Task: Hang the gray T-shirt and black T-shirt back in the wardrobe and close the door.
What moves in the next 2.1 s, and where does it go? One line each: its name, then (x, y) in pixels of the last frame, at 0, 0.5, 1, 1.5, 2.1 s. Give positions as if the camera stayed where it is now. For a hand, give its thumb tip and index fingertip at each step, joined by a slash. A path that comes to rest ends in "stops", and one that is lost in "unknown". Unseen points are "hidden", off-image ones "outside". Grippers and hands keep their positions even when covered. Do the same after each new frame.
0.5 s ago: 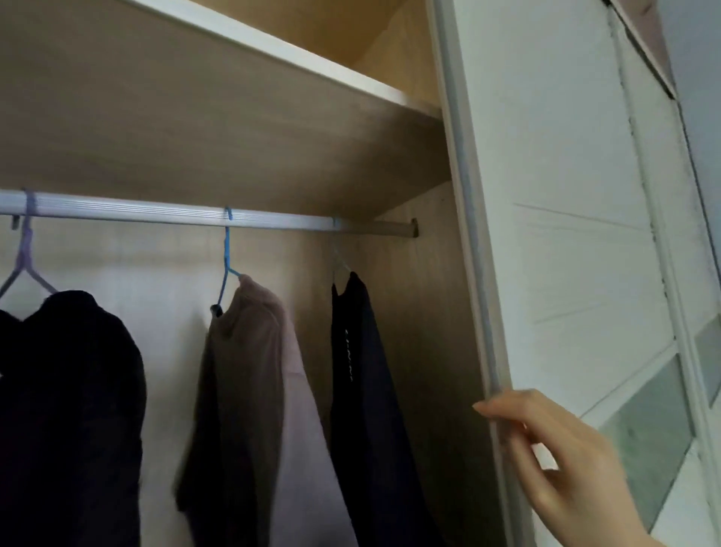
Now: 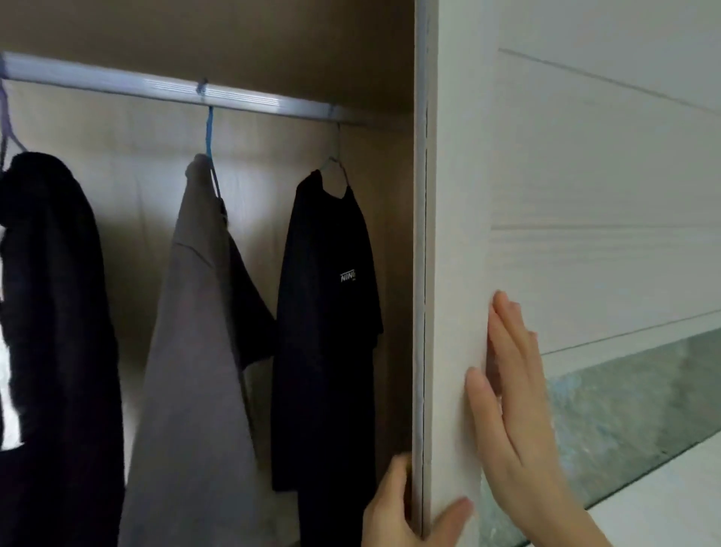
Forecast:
white sliding wardrobe door: (586, 254) (456, 289) (64, 331) outside outside
left hand: (496, 527)/(442, 452) outside/(356, 503) outside outside unknown
right hand: (472, 363)/(486, 298) (367, 408)/(386, 322) outside outside unknown

